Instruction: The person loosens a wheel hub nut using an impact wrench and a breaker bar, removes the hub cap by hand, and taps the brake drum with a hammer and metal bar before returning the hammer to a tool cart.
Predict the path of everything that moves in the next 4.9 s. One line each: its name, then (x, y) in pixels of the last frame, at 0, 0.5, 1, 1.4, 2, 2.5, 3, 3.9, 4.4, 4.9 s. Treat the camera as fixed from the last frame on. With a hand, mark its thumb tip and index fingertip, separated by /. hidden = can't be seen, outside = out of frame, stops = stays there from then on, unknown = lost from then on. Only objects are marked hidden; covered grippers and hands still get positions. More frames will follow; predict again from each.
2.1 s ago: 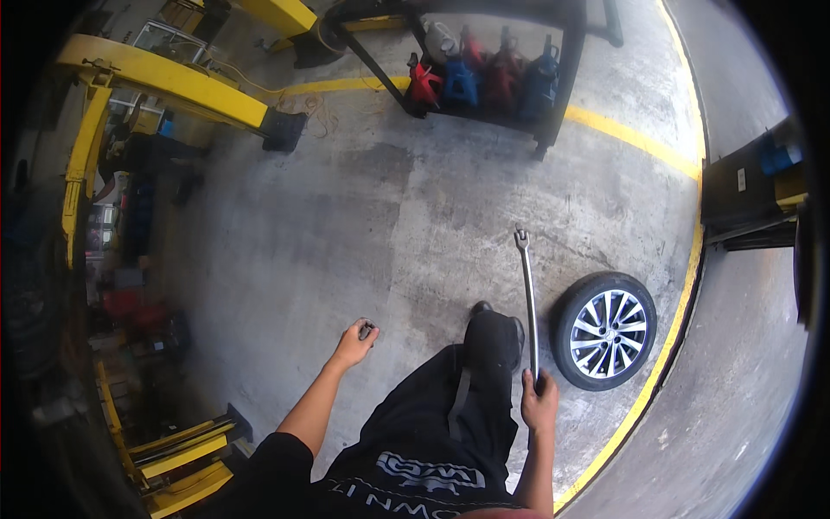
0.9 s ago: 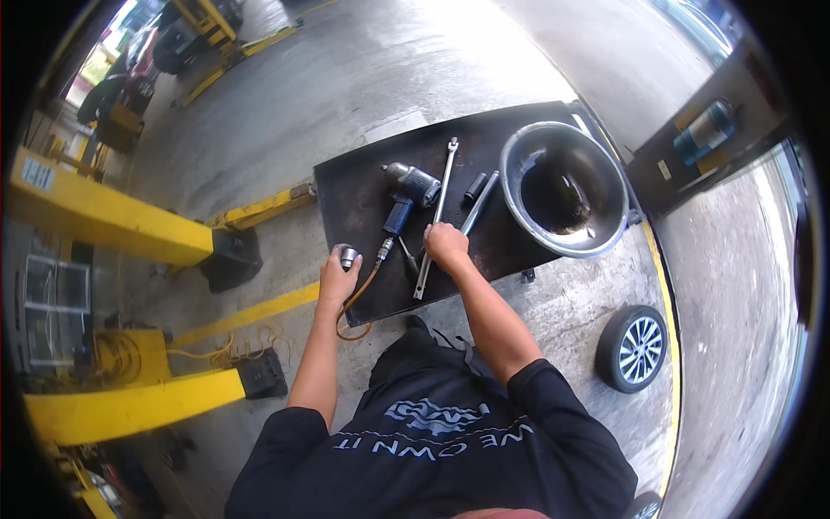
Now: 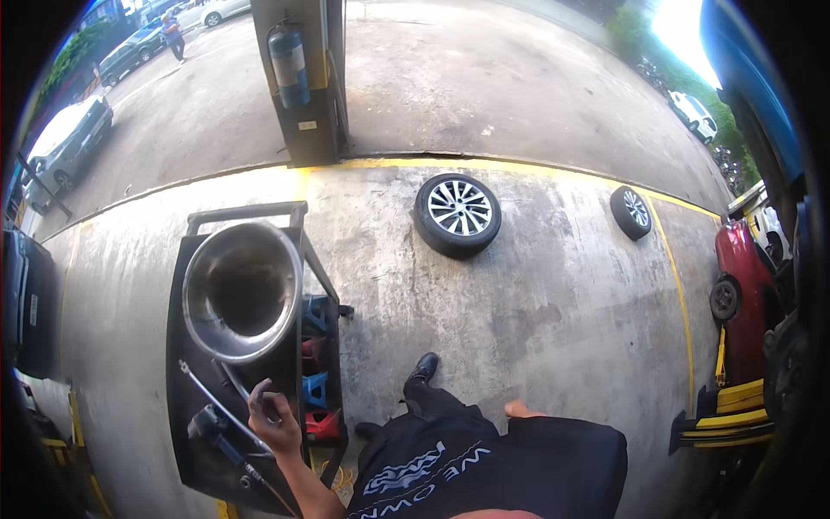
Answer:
left hand: (278, 395)/(267, 382) (385, 312)/(381, 316) (417, 252)/(411, 260) (571, 152)/(567, 154) (538, 186)/(532, 187) (629, 185)/(625, 185) (701, 255)/(699, 258) (759, 328)/(759, 332) (791, 292)/(793, 292) (769, 310)/(769, 308)
right hand: (494, 410)/(497, 412) (508, 309)/(508, 316) (545, 301)/(541, 308) (566, 288)/(562, 297) (646, 226)/(644, 229) (641, 252)/(640, 257) (746, 282)/(750, 282) (775, 257)/(778, 256) (774, 285)/(777, 274) (780, 255)/(783, 254)

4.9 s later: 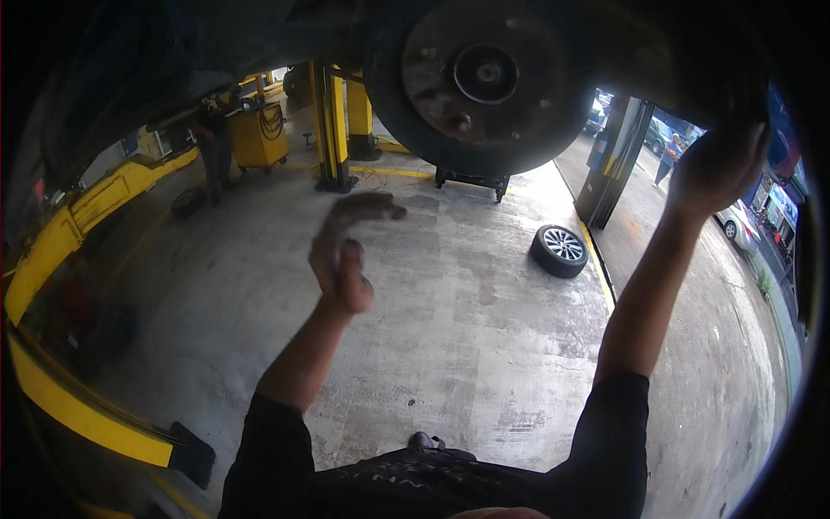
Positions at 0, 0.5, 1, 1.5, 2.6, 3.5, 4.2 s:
round metal hub dust cap: hidden hidden hidden hidden hidden (40, 214) (413, 78)
left hand: (351, 241)/(385, 212) outside (504, 409)/(530, 391) (454, 344)/(473, 346) (83, 342)/(77, 331) (52, 212)/(47, 187) (428, 105)/(445, 27)
right hand: (735, 116)/(742, 84) (522, 146)/(569, 131) unknown

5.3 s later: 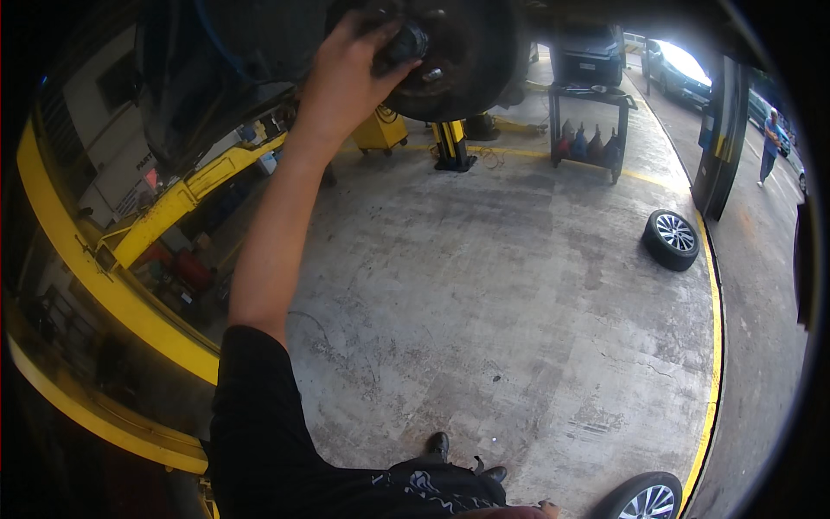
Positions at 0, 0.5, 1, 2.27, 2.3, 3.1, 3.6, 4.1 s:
round metal hub dust cap: (402, 45) (387, 51) (380, 49) hidden hidden hidden hidden hidden
left hand: (414, 59)/(411, 17) (409, 56)/(402, 13) (392, 58)/(374, 23) (638, 218)/(640, 228) (627, 215)/(627, 223) (580, 122)/(579, 124) (580, 100)/(578, 96) (575, 87)/(576, 90)
right hand: (544, 498)/(541, 499) (550, 479)/(547, 479) outside (663, 296)/(663, 305) (666, 296)/(666, 304) (634, 186)/(633, 191) (612, 143)/(611, 147) (604, 127)/(603, 131)

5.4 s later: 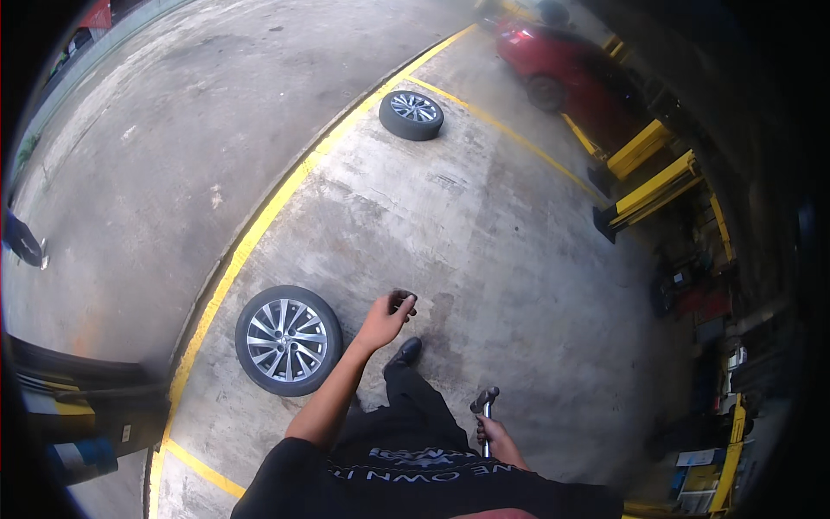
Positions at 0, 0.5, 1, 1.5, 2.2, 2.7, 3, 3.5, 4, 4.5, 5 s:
ball-peen hammer with metal handle: (486, 415) (470, 284) (469, 171) (471, 144) (544, 125) (591, 116) (618, 92) (640, 88) (639, 90) (641, 94) (645, 96)
left hand: (414, 300)/(416, 300) (385, 182)/(388, 188) (320, 234)/(317, 242) (403, 88)/(400, 92) (541, 94)/(541, 97) (620, 111)/(626, 111) (649, 107)/(656, 103) (655, 97)/(660, 94) (654, 95)/(662, 94) (659, 103)/(664, 100) (663, 117)/(666, 115)
right hand: (476, 416)/(480, 423) (465, 293)/(471, 297) (462, 178)/(466, 184) (467, 150)/(465, 154) (541, 128)/(536, 128) (590, 117)/(583, 118) (616, 89)/(616, 98) (639, 85)/(639, 93) (640, 87)/(639, 95) (642, 92)/(639, 100) (645, 93)/(642, 100)

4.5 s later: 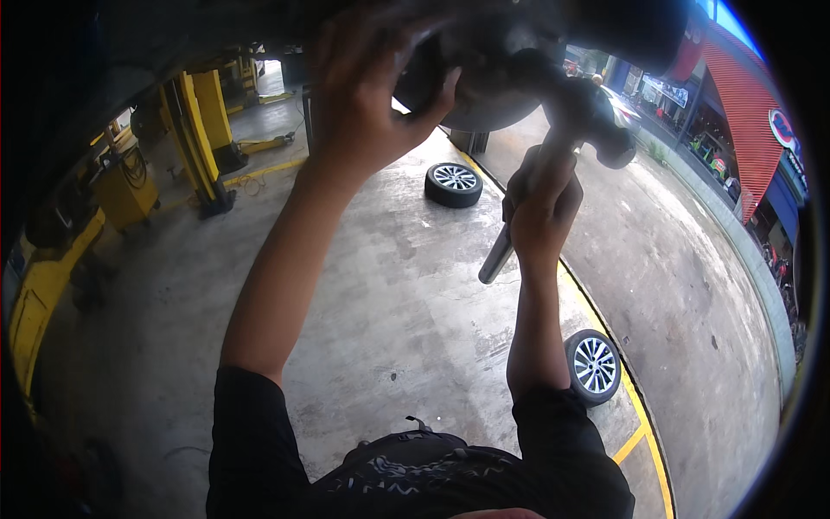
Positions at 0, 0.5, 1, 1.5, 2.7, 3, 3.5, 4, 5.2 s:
ball-peen hammer with metal handle: (551, 156) (541, 143) (551, 142) (578, 125) (557, 151) (553, 147) (562, 125) (584, 122) (547, 149)
left hand: (458, 69)/(455, 27) (364, 110)/(357, 80) (344, 127)/(335, 99) (329, 130)/(323, 104) (306, 151)/(293, 127) (305, 154)/(293, 131) (304, 155)/(292, 134) (293, 165)/(283, 143) (286, 179)/(275, 159)
right hand: (570, 152)/(525, 177) (562, 142)/(521, 165) (562, 134)/(526, 164) (608, 98)/(558, 138) (574, 145)/(531, 161) (577, 134)/(529, 174) (585, 98)/(542, 147) (609, 91)/(560, 127) (563, 136)/(519, 175)

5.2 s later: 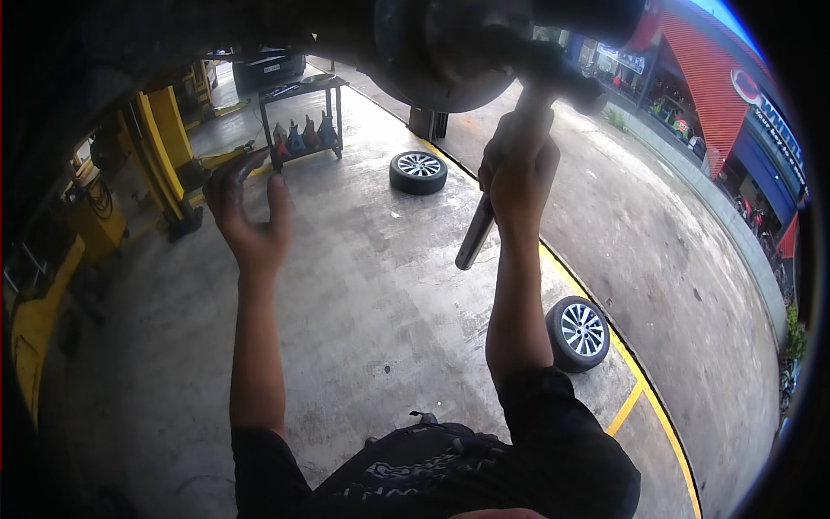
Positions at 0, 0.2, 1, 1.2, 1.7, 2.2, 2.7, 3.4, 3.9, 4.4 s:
ball-peen hammer with metal handle: (528, 123) (525, 119) (564, 101) (557, 105) (523, 130) (569, 197) (566, 326) (538, 325) (502, 258) (473, 210)
left hand: (273, 177)/(261, 158) (275, 182)/(262, 159) (268, 190)/(253, 170) (273, 188)/(260, 166) (273, 185)/(262, 163) (471, 55)/(477, 24) (446, 45)/(466, 12) (406, 275)/(388, 272) (442, 207)/(436, 209) (376, 223)/(372, 231)
right hand: (542, 110)/(503, 149) (539, 111)/(497, 144) (586, 74)/(540, 109) (560, 92)/(537, 111) (542, 116)/(497, 147) (590, 192)/(547, 208) (571, 327)/(567, 343) (536, 325)/(540, 331) (512, 314)/(518, 319) (470, 212)/(475, 213)

